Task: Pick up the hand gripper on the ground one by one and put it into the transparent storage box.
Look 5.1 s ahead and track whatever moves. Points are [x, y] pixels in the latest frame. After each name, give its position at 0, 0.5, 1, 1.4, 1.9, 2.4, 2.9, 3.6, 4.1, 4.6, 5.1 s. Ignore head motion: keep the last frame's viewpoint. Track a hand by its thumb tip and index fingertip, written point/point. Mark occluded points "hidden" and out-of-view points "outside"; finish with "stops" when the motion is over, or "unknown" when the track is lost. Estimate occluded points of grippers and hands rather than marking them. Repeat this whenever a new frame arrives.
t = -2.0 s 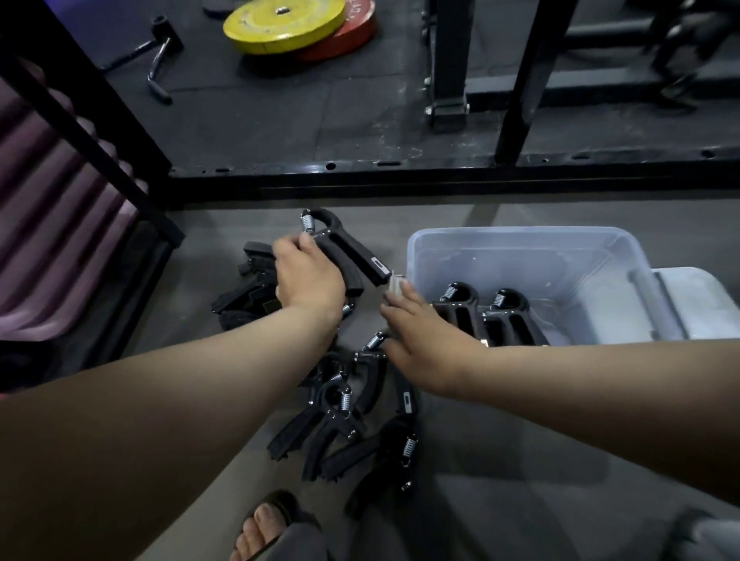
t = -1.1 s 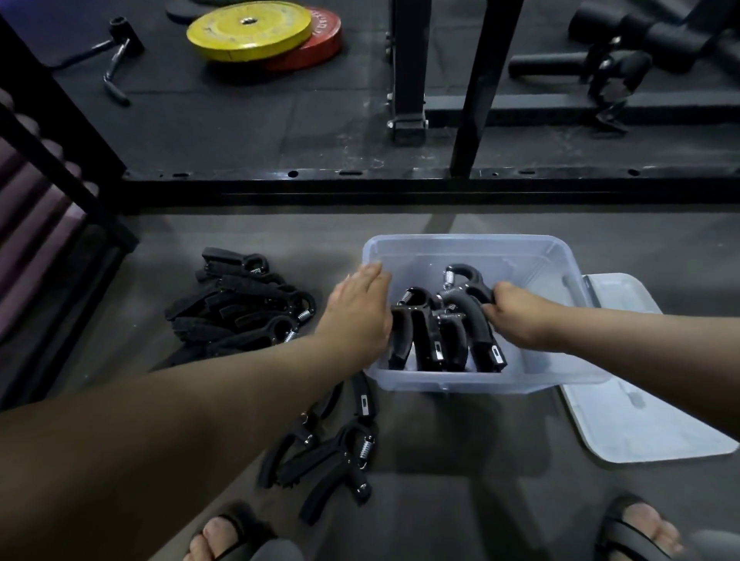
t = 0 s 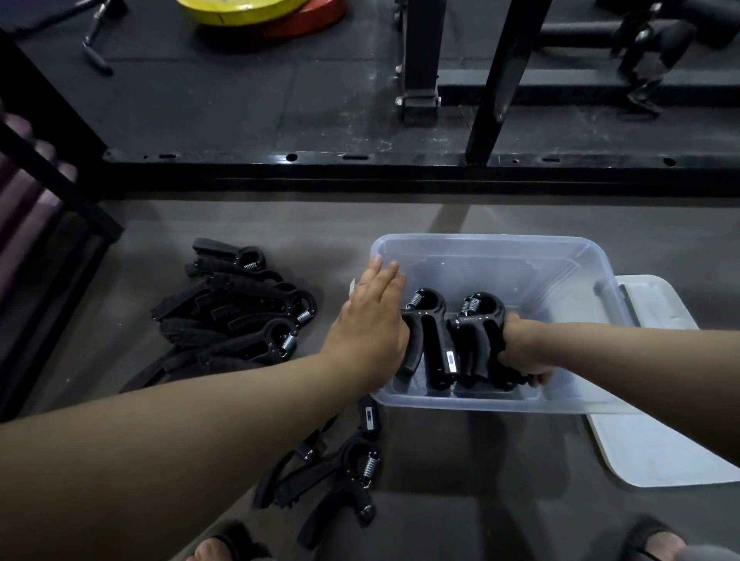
black hand gripper: [480, 338] [478, 337] [479, 334] [477, 335] [475, 328] [473, 320] stops
black hand gripper: [229, 291] [229, 291] [229, 291] [229, 291] [229, 291] [229, 291] [229, 291] [255, 289] [289, 272] [399, 288] [449, 286]
left hand: [395, 310]/[398, 266] [398, 311]/[401, 268] [395, 315]/[400, 268] [394, 315]/[399, 267] [388, 314]/[396, 268] [286, 320]/[281, 282] [244, 295]/[248, 275] [291, 307]/[280, 289] [274, 248]/[285, 272] [397, 315]/[375, 269] [425, 357]/[432, 308]
right hand: [507, 341]/[517, 358] [502, 345]/[510, 348] [505, 335]/[508, 333] [503, 337]/[508, 327] [413, 313]/[418, 283] [341, 308]/[340, 265] [344, 312]/[341, 273] [342, 309]/[340, 273] [344, 349]/[336, 312] [400, 277]/[390, 286] [460, 283]/[439, 289]

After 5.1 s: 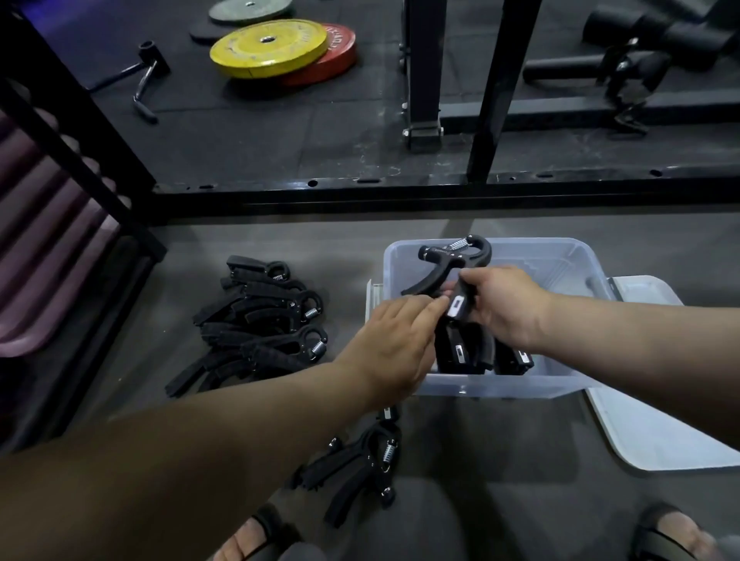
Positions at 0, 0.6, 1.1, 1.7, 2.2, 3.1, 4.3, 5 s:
black hand gripper: [451, 275] [468, 308] [429, 312] [430, 323] [430, 323] [431, 316] stops
black hand gripper: [309, 443] [309, 443] [309, 443] [309, 443] [309, 443] [308, 432] [319, 310] [371, 273]
left hand: [434, 337]/[438, 297] [403, 303]/[400, 270] [397, 306]/[400, 267] [397, 307]/[400, 268] [398, 305]/[400, 268] [312, 419]/[303, 396] [305, 274]/[317, 286] [366, 239]/[386, 242]
right hand: [462, 278]/[445, 284] [470, 325]/[467, 322] [440, 323]/[440, 326] [443, 342]/[460, 319] [440, 343]/[459, 323] [364, 328]/[372, 283] [366, 330]/[370, 281] [360, 301]/[362, 293]

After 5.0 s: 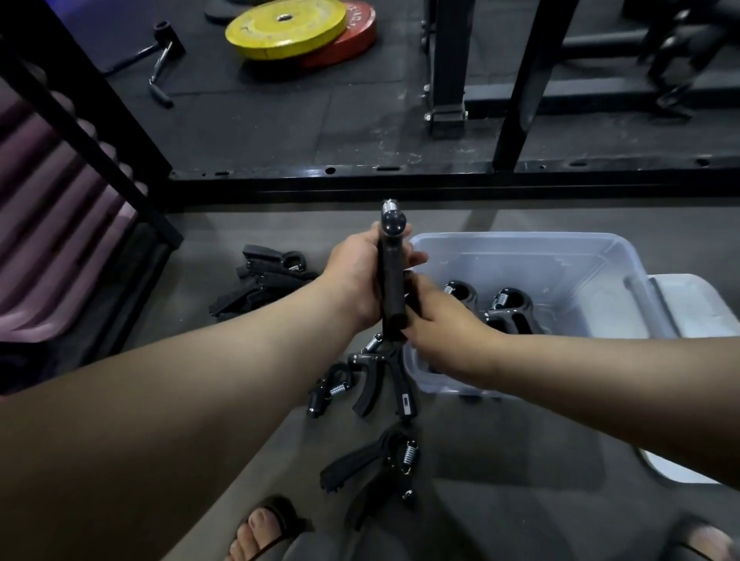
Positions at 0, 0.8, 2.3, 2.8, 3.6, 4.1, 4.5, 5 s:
black hand gripper: [393, 268] [486, 288] [517, 321] [515, 323] [514, 313] [513, 307] stops
black hand gripper: [291, 302] [291, 302] [291, 302] [291, 302] [291, 302] [291, 302] [302, 294] [314, 271]
left hand: [389, 232]/[410, 236] [439, 278]/[454, 276] [421, 311]/[433, 278] [422, 313]/[433, 279] [408, 308]/[412, 267] [311, 287]/[308, 260] [303, 302]/[295, 281] [312, 263]/[305, 270]
right hand: [383, 299]/[384, 290] [497, 281]/[503, 284] [496, 329]/[532, 342] [540, 340]/[548, 324] [444, 277]/[449, 257] [380, 299]/[380, 259] [381, 301]/[382, 270] [374, 294]/[378, 255]

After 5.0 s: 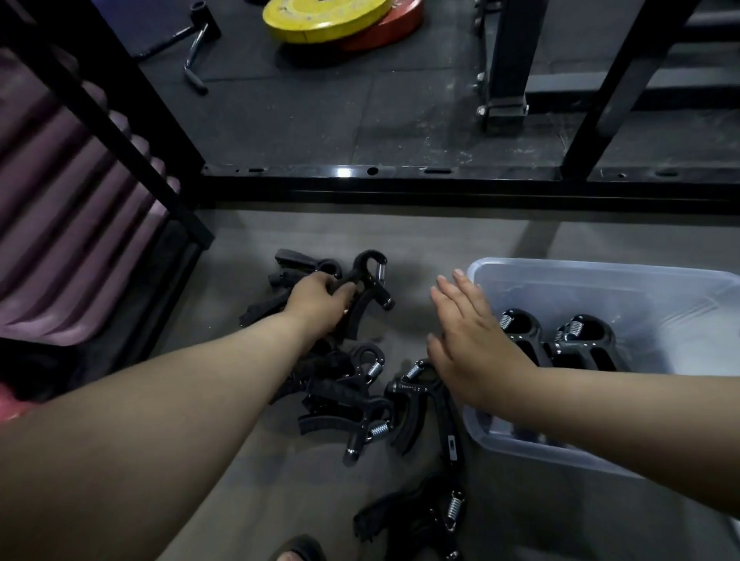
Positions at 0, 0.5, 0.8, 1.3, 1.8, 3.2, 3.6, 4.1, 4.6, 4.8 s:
black hand gripper: [358, 295] [414, 277] [505, 298] [562, 328] [553, 355] [518, 351] [518, 352] [511, 351] [531, 346] [531, 346]
left hand: [354, 282]/[346, 289] [398, 260]/[396, 268] [505, 288]/[492, 293] [502, 342]/[519, 320] [482, 345]/[485, 298] [480, 344]/[488, 311] [482, 344]/[488, 310] [480, 350]/[487, 305] [481, 348]/[484, 303] [449, 332]/[439, 284]
right hand: [429, 330]/[434, 282] [458, 368]/[452, 313] [510, 289]/[496, 279] [595, 323]/[567, 329] [578, 354]/[562, 354] [540, 357]/[558, 342] [544, 369]/[556, 346] [520, 356]/[521, 315] [500, 322]/[497, 286] [453, 315]/[465, 272]

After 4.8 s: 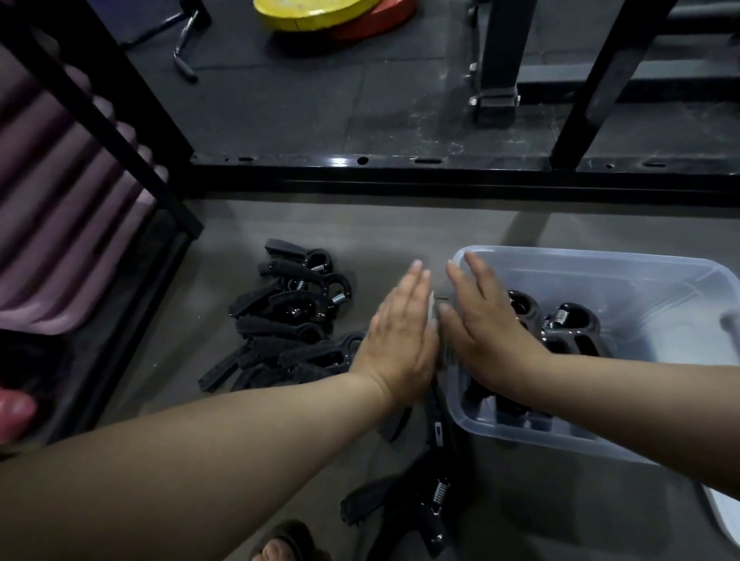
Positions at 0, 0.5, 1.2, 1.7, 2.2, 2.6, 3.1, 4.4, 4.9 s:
black hand gripper: [296, 295] [296, 295] [318, 267] [386, 244] [554, 314] [622, 334] [599, 345] [582, 351] [574, 352]
left hand: [435, 320]/[425, 272] [308, 282]/[306, 257] [317, 263]/[298, 270] [390, 267]/[393, 254] [574, 315]/[566, 313] [516, 352]/[552, 309] [495, 361]/[513, 321] [493, 368]/[511, 337] [482, 356]/[499, 307]
right hand: [439, 303]/[452, 260] [422, 316]/[424, 267] [418, 316]/[419, 272] [437, 375]/[432, 316] [550, 281]/[524, 287] [631, 347]/[620, 321] [606, 344]/[602, 345] [600, 340]/[612, 343] [544, 339]/[564, 298]

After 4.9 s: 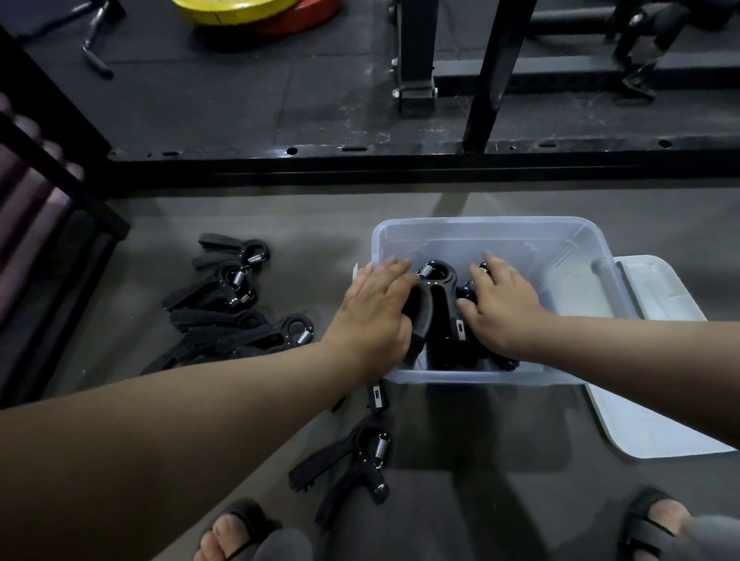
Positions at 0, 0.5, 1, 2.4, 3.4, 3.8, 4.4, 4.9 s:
black hand gripper: [480, 303] [496, 304] stops
black hand gripper: [292, 387] [292, 387] [280, 385] [433, 245] [539, 287] [540, 307] [537, 311] [533, 326]
left hand: [399, 312]/[414, 270] [305, 350]/[304, 321] [266, 373]/[269, 345] [381, 256]/[397, 277] [402, 298]/[411, 281] [395, 300]/[411, 287] stops
right hand: [457, 295]/[473, 260] [358, 313]/[368, 260] [351, 328]/[353, 271] [437, 263]/[421, 263] [550, 291]/[555, 306] [551, 313]/[521, 312] [530, 295]/[515, 300] [500, 277]/[504, 298]

